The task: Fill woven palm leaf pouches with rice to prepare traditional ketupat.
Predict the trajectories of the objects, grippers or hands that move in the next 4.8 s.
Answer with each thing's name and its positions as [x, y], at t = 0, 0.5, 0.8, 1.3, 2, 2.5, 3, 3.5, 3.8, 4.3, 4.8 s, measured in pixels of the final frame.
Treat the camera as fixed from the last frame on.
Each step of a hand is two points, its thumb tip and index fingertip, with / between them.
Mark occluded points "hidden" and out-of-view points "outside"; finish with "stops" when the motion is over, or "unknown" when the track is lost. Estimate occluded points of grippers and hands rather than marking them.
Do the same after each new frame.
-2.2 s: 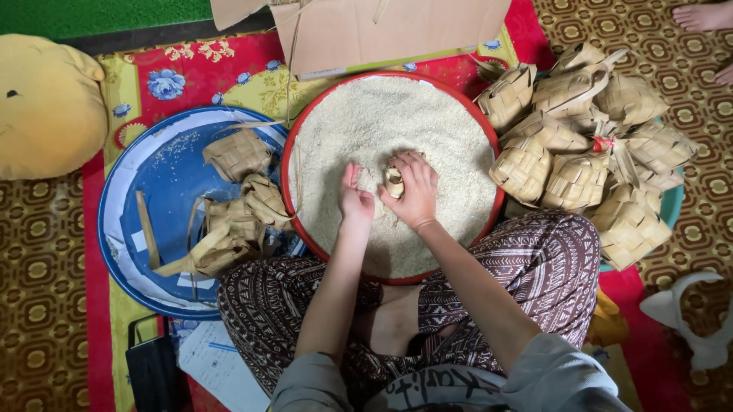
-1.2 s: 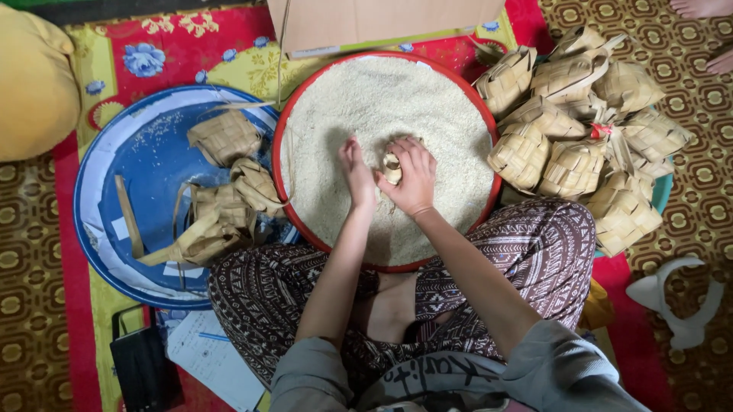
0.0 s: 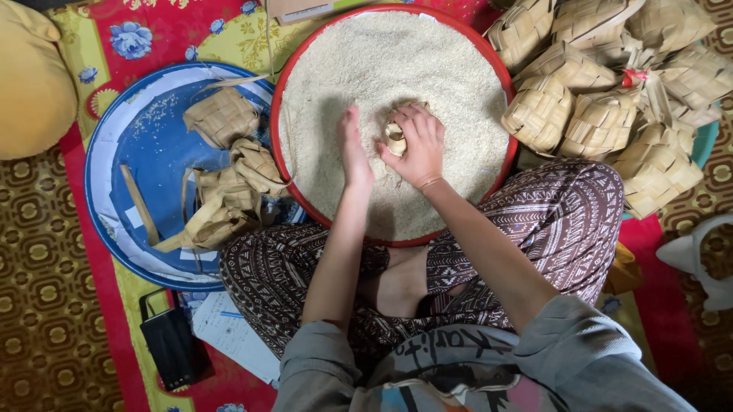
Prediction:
left hand: [351, 112]/[351, 103] [335, 111]/[348, 108] [362, 100]/[384, 78] [353, 122]/[354, 118] [356, 101]/[373, 83] [331, 128]/[341, 121] [316, 108]/[339, 121] [322, 75]/[356, 82] [361, 103]/[376, 102] [333, 88]/[359, 117] [319, 113]/[339, 111]

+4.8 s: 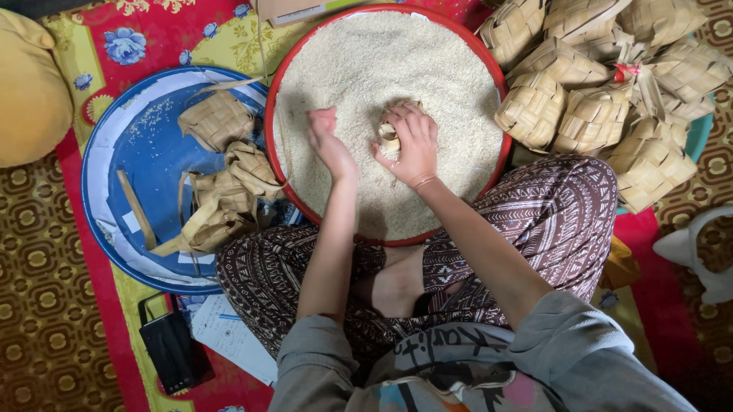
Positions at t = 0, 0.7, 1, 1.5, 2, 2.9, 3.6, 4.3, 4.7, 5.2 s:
left hand: [314, 114]/[334, 112] [334, 104]/[357, 101] [308, 104]/[333, 93] [345, 112]/[346, 105] [325, 107]/[347, 110] [338, 116]/[346, 111] [358, 98]/[374, 89] [329, 123]/[336, 113] [350, 98]/[369, 82] [309, 110]/[321, 98]

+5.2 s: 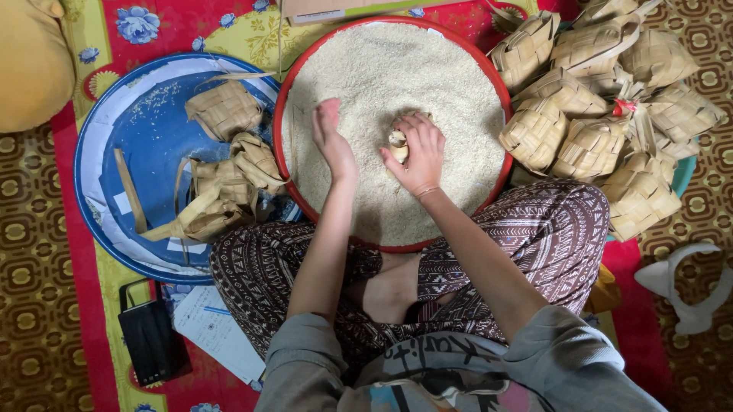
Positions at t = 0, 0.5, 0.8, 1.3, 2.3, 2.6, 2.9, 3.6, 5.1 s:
left hand: [323, 109]/[336, 98] [340, 112]/[347, 110] [383, 101]/[406, 92] [363, 103]/[375, 94] [404, 116]/[425, 104] [359, 100]/[376, 89] [349, 110]/[361, 105] [357, 101]/[379, 92] [331, 98]/[347, 91]
right hand: [377, 149]/[395, 125] [377, 149]/[394, 126] [380, 149]/[395, 126] [377, 150]/[394, 126] [386, 147]/[398, 127] [379, 150]/[395, 126] [379, 149]/[393, 125] [380, 149]/[394, 127] [397, 144]/[408, 119]

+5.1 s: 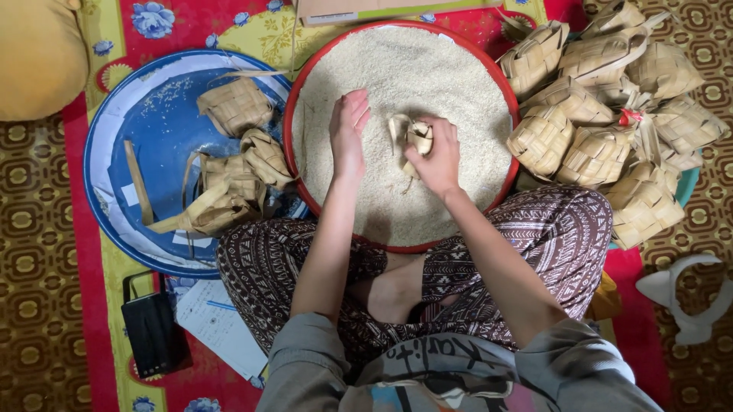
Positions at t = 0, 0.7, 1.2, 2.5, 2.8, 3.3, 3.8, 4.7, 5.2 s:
left hand: [343, 97]/[359, 90] [368, 99]/[372, 93] [399, 137]/[402, 126] [397, 147]/[404, 128] [394, 153]/[402, 129] [395, 152]/[403, 127] [393, 136]/[400, 115] [396, 121]/[396, 108] [348, 125]/[354, 117]
right hand: [405, 145]/[417, 121] [410, 142]/[424, 114] [399, 146]/[416, 111] [394, 141]/[407, 117] [390, 141]/[407, 103] [391, 141]/[403, 121] [391, 143]/[409, 124] stops

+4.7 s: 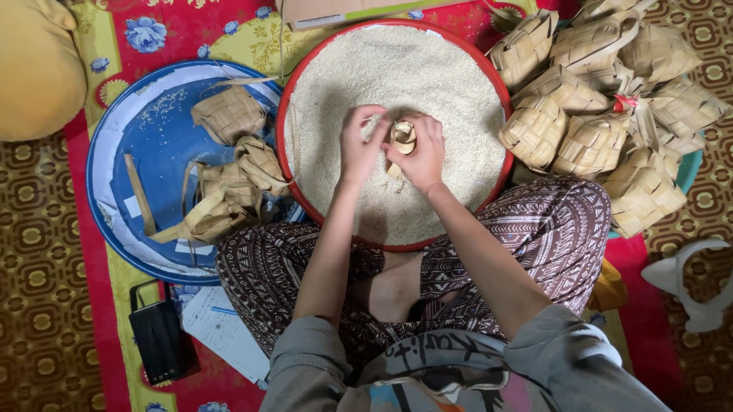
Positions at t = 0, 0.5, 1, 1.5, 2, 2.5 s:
left hand: [385, 123]/[384, 110] [338, 130]/[345, 121] [355, 85]/[384, 84] [336, 114]/[344, 109] [341, 122]/[346, 119] [380, 101]/[390, 90]

